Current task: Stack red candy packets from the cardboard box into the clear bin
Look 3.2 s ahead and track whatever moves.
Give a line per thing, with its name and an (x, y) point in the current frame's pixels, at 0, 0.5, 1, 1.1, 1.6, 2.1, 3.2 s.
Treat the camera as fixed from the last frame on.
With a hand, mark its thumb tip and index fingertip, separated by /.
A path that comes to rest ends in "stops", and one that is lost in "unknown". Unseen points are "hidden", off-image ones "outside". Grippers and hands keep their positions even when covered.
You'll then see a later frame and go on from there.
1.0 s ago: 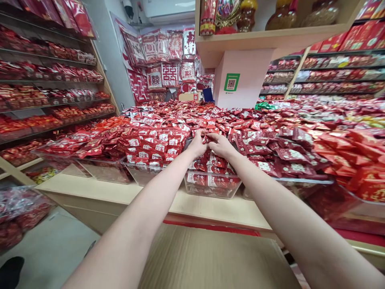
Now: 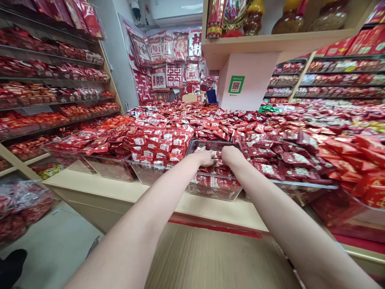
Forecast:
right hand: (223, 155)/(223, 155) (222, 158)/(220, 157) (220, 151)/(217, 151) (219, 149)/(216, 148) (208, 154)/(204, 154) (202, 169)/(201, 164) (202, 160)/(204, 160)

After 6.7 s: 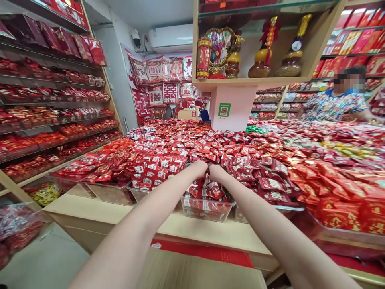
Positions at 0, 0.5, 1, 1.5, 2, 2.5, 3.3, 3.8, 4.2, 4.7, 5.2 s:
left hand: (204, 173)/(206, 172) (197, 175)/(201, 174) (204, 179)/(205, 178) stops
right hand: (211, 175)/(209, 173) (212, 175)/(211, 172) (213, 178)/(212, 175) (212, 174)/(211, 174) (215, 173)/(215, 175) (214, 175)/(214, 176) (213, 196)/(212, 188) (220, 165)/(221, 166) (216, 159)/(215, 158) (212, 172)/(208, 168) (210, 181)/(211, 178)

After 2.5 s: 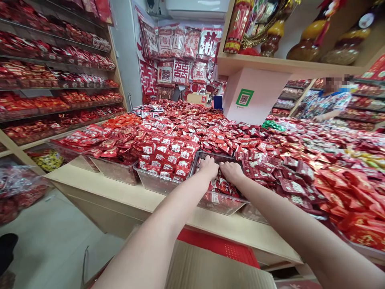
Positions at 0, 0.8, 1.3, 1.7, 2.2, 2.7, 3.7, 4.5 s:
right hand: (225, 167)/(224, 168) (223, 188)/(221, 180) (236, 158)/(236, 158) (233, 150)/(230, 149) (223, 163)/(220, 158) (221, 172)/(221, 170) (224, 164)/(223, 164) (221, 188)/(218, 181)

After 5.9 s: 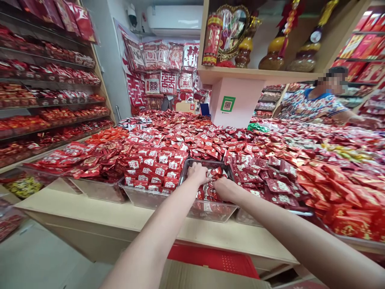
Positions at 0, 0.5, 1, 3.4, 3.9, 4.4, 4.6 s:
left hand: (211, 180)/(207, 174) (201, 171)/(200, 169) (200, 173)/(197, 171) (218, 285)/(228, 278) outside/(179, 288) outside outside
right hand: (218, 185)/(216, 188) (216, 178)/(214, 178) (215, 178)/(212, 177) (212, 181)/(208, 177) (202, 190)/(191, 182) (197, 183)/(198, 180) (195, 183)/(196, 180)

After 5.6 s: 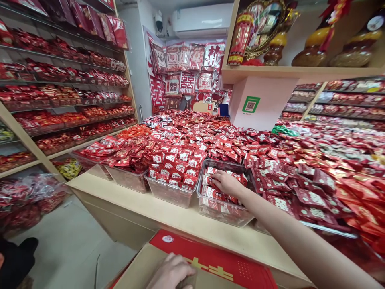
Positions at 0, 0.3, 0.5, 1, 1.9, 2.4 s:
right hand: (213, 179)/(212, 178) (221, 174)/(219, 172) (216, 174)/(218, 171) (212, 173)/(212, 170) (230, 184)/(230, 177) (232, 189)/(231, 181)

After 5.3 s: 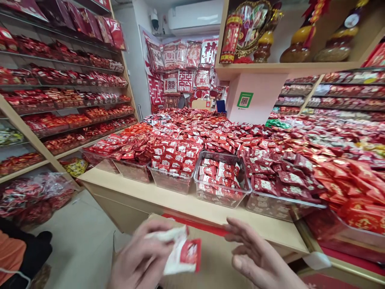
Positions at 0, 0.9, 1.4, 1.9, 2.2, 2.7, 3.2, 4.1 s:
bunch of red and white candy packets: (179, 251) (218, 219) (215, 234) stops
left hand: (163, 253)/(164, 254) (211, 230)/(222, 207) (224, 225)/(225, 232) (220, 225)/(216, 233) (217, 224)/(216, 230) stops
right hand: (236, 259)/(229, 225) (227, 220)/(230, 224) (225, 225)/(223, 216) (220, 179)/(219, 178) (211, 184)/(212, 183) (203, 186)/(204, 185) (208, 182)/(205, 181) (209, 172)/(209, 169)

